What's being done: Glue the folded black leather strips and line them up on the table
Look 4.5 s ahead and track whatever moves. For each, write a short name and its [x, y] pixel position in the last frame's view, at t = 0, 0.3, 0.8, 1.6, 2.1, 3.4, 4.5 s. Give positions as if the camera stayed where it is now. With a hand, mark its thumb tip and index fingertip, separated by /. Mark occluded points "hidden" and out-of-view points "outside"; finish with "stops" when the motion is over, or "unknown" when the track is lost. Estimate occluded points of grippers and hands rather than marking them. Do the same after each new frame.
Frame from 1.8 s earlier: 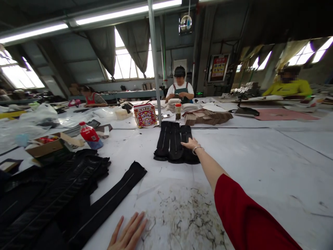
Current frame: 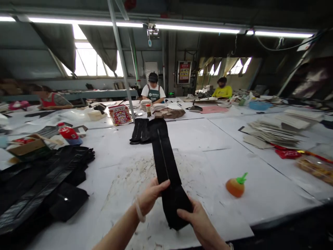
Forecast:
black leather zipper strip: [168, 172] [179, 187] [179, 184] [180, 179] [181, 181] [179, 189] [180, 194]
left hand: [171, 179]/[172, 179] [180, 191]/[185, 197] [183, 193]/[188, 198] [191, 196]/[190, 190] [195, 198]/[195, 194] [192, 209]/[190, 202] [183, 211]/[187, 200]
right hand: [176, 210]/[174, 198] [190, 226]/[195, 195] [191, 218]/[188, 210] [212, 200]/[215, 201] [202, 197]/[209, 191] [187, 204]/[187, 196] [229, 186]/[239, 179]

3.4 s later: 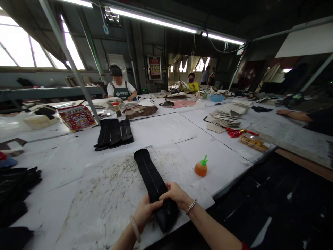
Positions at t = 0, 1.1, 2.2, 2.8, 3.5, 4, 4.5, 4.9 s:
black leather zipper strip: [154, 186] [155, 190] [131, 204] [136, 210] [146, 207] [146, 206] [145, 206] [143, 207]
orange glue bottle with green nozzle: [201, 169] [202, 168] [188, 161] [173, 167] [170, 171] [167, 169] [167, 168] [170, 167]
left hand: [164, 201]/[164, 195] [158, 206]/[162, 194] [132, 211]/[140, 202] [137, 213]/[145, 204] [149, 213]/[154, 203] [149, 213]/[155, 202] [148, 213]/[155, 203] [144, 212]/[152, 201]
right hand: [160, 198]/[161, 190] [196, 169]/[203, 162] [191, 155]/[183, 157] [173, 161]/[171, 156] [168, 176]/[166, 156] [167, 173]/[162, 155] [168, 171]/[162, 154] [173, 169]/[165, 154]

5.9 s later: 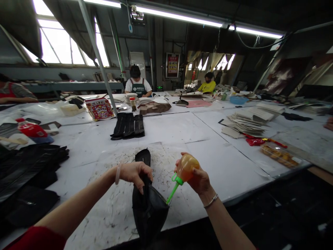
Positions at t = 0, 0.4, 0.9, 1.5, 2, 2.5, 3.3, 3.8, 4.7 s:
black leather zipper strip: [146, 194] [150, 189] [157, 181] [157, 176] [157, 173] [156, 169] stops
orange glue bottle with green nozzle: [186, 169] [194, 168] [207, 165] [212, 167] [216, 170] [219, 168] [218, 153] [217, 152] [212, 153]
left hand: [143, 195]/[150, 185] [147, 188]/[149, 180] [156, 182]/[156, 175] [157, 176]/[158, 170] [160, 170]/[160, 166] [164, 162]/[163, 160] [159, 154]/[156, 158] [162, 153]/[157, 157] [162, 152]/[158, 155]
right hand: [193, 170]/[184, 155] [201, 168]/[192, 155] [214, 164]/[206, 154] [219, 166]/[212, 155] [223, 169]/[216, 156] [228, 167]/[219, 157] [224, 152]/[222, 146] [221, 151]/[221, 145] [214, 153]/[220, 146]

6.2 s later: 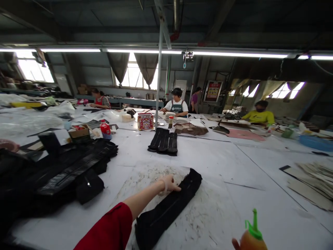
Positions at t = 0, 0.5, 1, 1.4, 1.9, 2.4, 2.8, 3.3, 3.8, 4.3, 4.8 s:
black leather zipper strip: [169, 206] [167, 209] [169, 219] [188, 230] [203, 227] [198, 219] [199, 220] [207, 216] [205, 214] [200, 223] [198, 223]
left hand: [182, 192]/[176, 185] [172, 215]/[170, 203] [172, 221]/[174, 213] [187, 217]/[188, 219] [206, 215]/[204, 218] [199, 224]/[201, 230] [205, 234]/[202, 228] [213, 235]/[209, 223] [223, 246]/[216, 230] outside/[209, 235] [211, 249]/[209, 241]

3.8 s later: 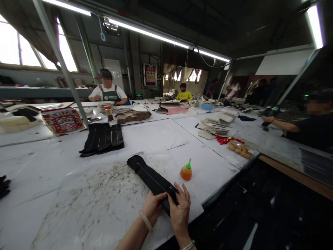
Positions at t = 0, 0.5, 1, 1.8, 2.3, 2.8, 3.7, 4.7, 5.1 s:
black leather zipper strip: [153, 182] [150, 191] [149, 192] [149, 195] [149, 194] [145, 201] stops
orange glue bottle with green nozzle: [186, 172] [186, 172] [186, 172] [186, 172] [186, 170] [187, 172] [171, 173] [169, 169] [174, 171]
left hand: [167, 193]/[163, 186] [162, 204]/[158, 194] [159, 202]/[158, 198] [156, 211]/[160, 196] [154, 211]/[156, 199] [144, 205]/[150, 196] [142, 206]/[148, 196] [143, 205]/[149, 198] [142, 204]/[148, 195]
right hand: [172, 194]/[170, 188] [160, 200]/[160, 204] [156, 201]/[158, 187] [182, 179]/[185, 178] [183, 175]/[186, 166] [193, 166]/[186, 162] [172, 181]/[170, 160] [173, 173]/[166, 157] [180, 173]/[171, 158]

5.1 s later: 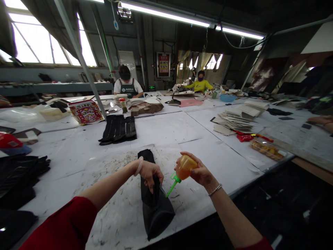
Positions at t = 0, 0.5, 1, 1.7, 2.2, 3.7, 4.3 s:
black leather zipper strip: [153, 194] [154, 191] [156, 186] [160, 175] [161, 174] stops
orange glue bottle with green nozzle: [185, 167] [193, 170] [204, 170] [217, 165] [223, 168] [228, 162] [225, 162]
left hand: [151, 196]/[158, 188] [151, 192]/[157, 184] [154, 184]/[158, 177] [163, 173]/[165, 169] [165, 171]/[166, 167] [171, 156]/[164, 158] [171, 155]/[165, 157]
right hand: [191, 171]/[182, 153] [201, 174]/[191, 155] [212, 173]/[203, 156] [226, 166]/[221, 153] [232, 170]/[227, 156] [235, 163]/[238, 153] [229, 162]/[235, 153]

